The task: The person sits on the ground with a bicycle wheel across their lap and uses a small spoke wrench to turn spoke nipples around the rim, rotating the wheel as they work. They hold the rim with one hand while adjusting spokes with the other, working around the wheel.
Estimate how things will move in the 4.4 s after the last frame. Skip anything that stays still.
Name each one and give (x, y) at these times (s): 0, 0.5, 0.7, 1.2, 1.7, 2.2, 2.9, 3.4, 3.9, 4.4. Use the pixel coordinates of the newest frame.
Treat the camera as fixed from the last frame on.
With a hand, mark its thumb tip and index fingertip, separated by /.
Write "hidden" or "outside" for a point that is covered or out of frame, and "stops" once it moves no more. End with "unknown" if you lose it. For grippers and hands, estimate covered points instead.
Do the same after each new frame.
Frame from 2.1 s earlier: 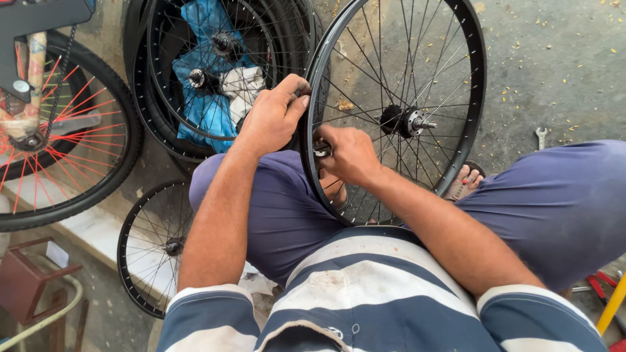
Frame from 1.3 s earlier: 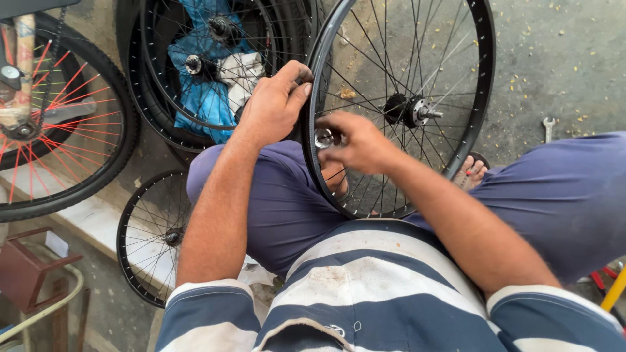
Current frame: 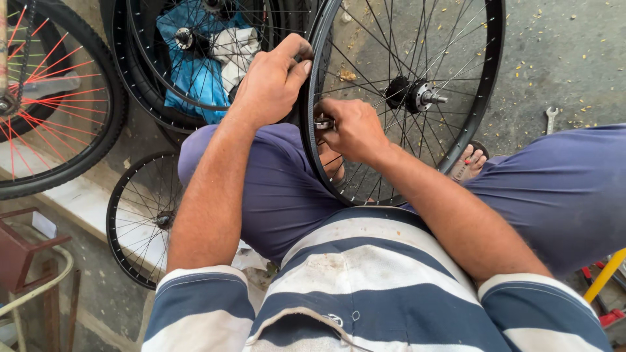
black spoked bicycle wheel without tire: (406, 94) (400, 89) (391, 84) (389, 78) (390, 59) (407, 12) (449, 14) (451, 29) (478, 54) (482, 56)
small round metal spoke wrench: (323, 123) (317, 120) (307, 110) (308, 106) (309, 89) (366, 81) outside outside hidden hidden
left hand: (308, 63)/(307, 55) (302, 60)/(300, 53) (291, 52)/(290, 45) (291, 48)/(290, 41) (289, 27)/(289, 20) (350, 13)/outside (449, 74)/outside (449, 90)/outside (483, 108)/(474, 71) (486, 95)/(480, 56)
right hand: (318, 130)/(319, 108) (313, 123)/(309, 101) (307, 126)/(299, 95) (306, 118)/(312, 100) (305, 102)/(307, 82) (366, 92)/(368, 71) outside outside (470, 48)/(467, 22) (468, 47)/(480, 14)

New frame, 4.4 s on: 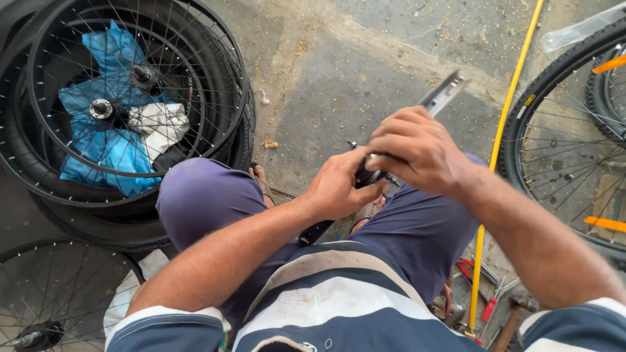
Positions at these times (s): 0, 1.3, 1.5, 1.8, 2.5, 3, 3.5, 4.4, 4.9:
black spoked bicycle wheel without tire: (377, 164) (336, 155) (329, 155) (332, 155) (330, 146) (377, 143) (386, 154) (391, 174) (377, 168)
small round metal spoke wrench: hidden (285, 167) (278, 173) (278, 175) (270, 167) (413, 138) (417, 122) stops
left hand: (384, 185)/(375, 164) (260, 165)/(271, 163) (246, 145)/(254, 156) (268, 118)/(273, 120) (290, 96)/(275, 69) (379, 147)/(366, 96) (396, 171)/(394, 109) (391, 190)/(392, 125) (382, 140)/(377, 127)
right hand: (376, 164)/(378, 149) (286, 179)/(291, 167) (278, 186)/(283, 174) (277, 187)/(283, 176) (271, 181)/(276, 169) (416, 143)/(419, 132) (417, 130)/(419, 112) (402, 148)/(399, 144) (428, 117)/(419, 122)

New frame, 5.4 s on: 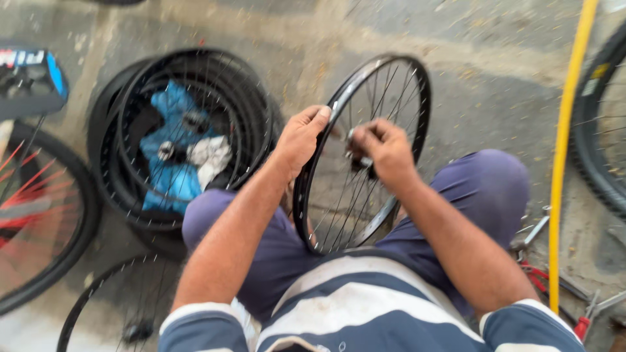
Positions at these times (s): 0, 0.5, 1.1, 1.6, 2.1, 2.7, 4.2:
black spoked bicycle wheel without tire: (362, 158) (350, 161) (348, 161) (349, 162) (350, 163) (350, 161) (354, 158)
small round metal spoke wrench: (352, 136) (316, 176) (298, 188) (300, 189) (289, 199) (286, 198) (295, 195)
left hand: (333, 104)/(343, 114) (281, 192)/(279, 156) (271, 196)/(275, 174) (271, 196)/(276, 174) (272, 200)/(275, 174) (272, 203)/(275, 174) (279, 199)/(284, 174)
right hand: (356, 131)/(354, 136) (319, 183)/(320, 177) (300, 203)/(298, 189) (302, 201)/(300, 189) (285, 192)/(282, 187) (283, 202)/(279, 184) (292, 208)/(275, 194)

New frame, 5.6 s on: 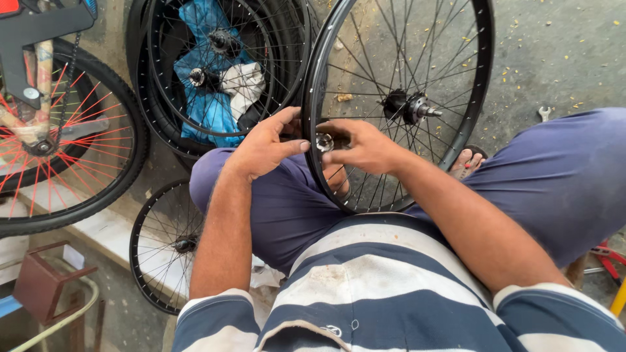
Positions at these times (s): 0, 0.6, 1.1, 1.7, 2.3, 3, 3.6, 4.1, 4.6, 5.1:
right hand: (314, 162)/(306, 133) (315, 159)/(310, 130) (315, 160)/(307, 128) (319, 141)/(311, 135) (314, 139)/(305, 127) (316, 143)/(321, 128) (312, 153)/(298, 134) (313, 150)/(312, 143) (317, 151)/(315, 133) (322, 149)/(320, 131)

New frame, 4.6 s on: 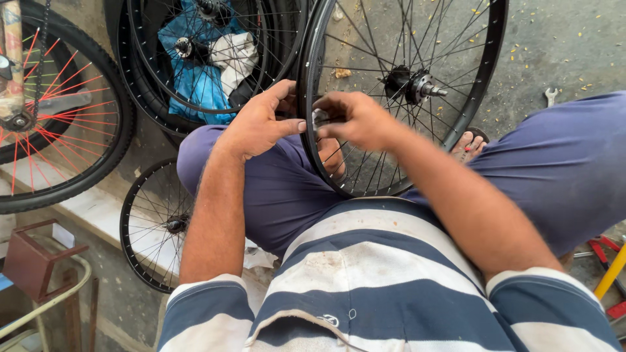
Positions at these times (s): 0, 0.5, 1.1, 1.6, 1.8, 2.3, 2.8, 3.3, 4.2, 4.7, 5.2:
black spoked bicycle wheel without tire: (404, 84) (407, 83) (404, 82) (399, 82) (398, 81) (396, 77) (395, 69) (401, 72) (411, 82) (415, 82) (417, 87)
small round metal spoke wrench: (320, 118) (321, 125) (318, 118) (326, 118) (329, 146) (318, 147) (329, 88) (308, 97) (320, 109) (327, 110) (326, 109)
left hand: (306, 130)/(312, 95) (306, 130)/(312, 94) (301, 127)/(306, 92) (299, 123)/(303, 89) (297, 123)/(301, 92) (295, 100)/(302, 78) (295, 78)/(277, 43) (306, 124)/(289, 100) (318, 134)/(300, 113) (320, 133)/(305, 113) (324, 135)/(312, 115)
right hand: (317, 131)/(316, 112) (323, 129)/(320, 109) (317, 125)/(319, 110) (330, 134)/(330, 123) (337, 159)/(336, 149) (327, 157)/(323, 148) (333, 111)/(333, 94) (310, 91)/(307, 85) (318, 123)/(326, 106) (323, 125)/(320, 87) (328, 124)/(336, 105)

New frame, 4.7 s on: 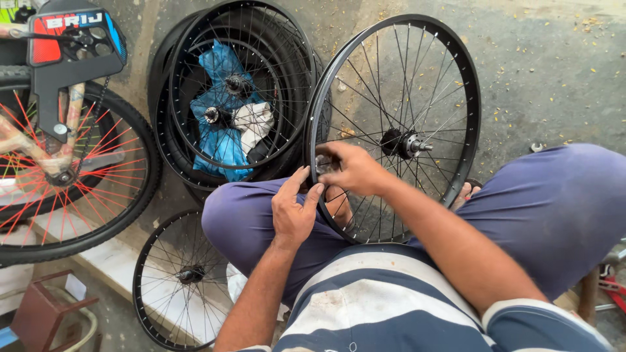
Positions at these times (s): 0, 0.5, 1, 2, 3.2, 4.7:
small round metal spoke wrench: (325, 165) (325, 164) (325, 164) (324, 166) (314, 154) (320, 148)
left hand: (319, 184)/(307, 168) (322, 186)/(312, 169) (322, 187)/(310, 170) (320, 186)/(308, 169) (313, 178)/(298, 153) (318, 174)/(303, 149)
right hand: (322, 177)/(319, 146) (327, 176)/(334, 161) (322, 181)/(317, 156) (321, 178)/(318, 150) (312, 144)/(309, 141) (320, 160)/(315, 139)

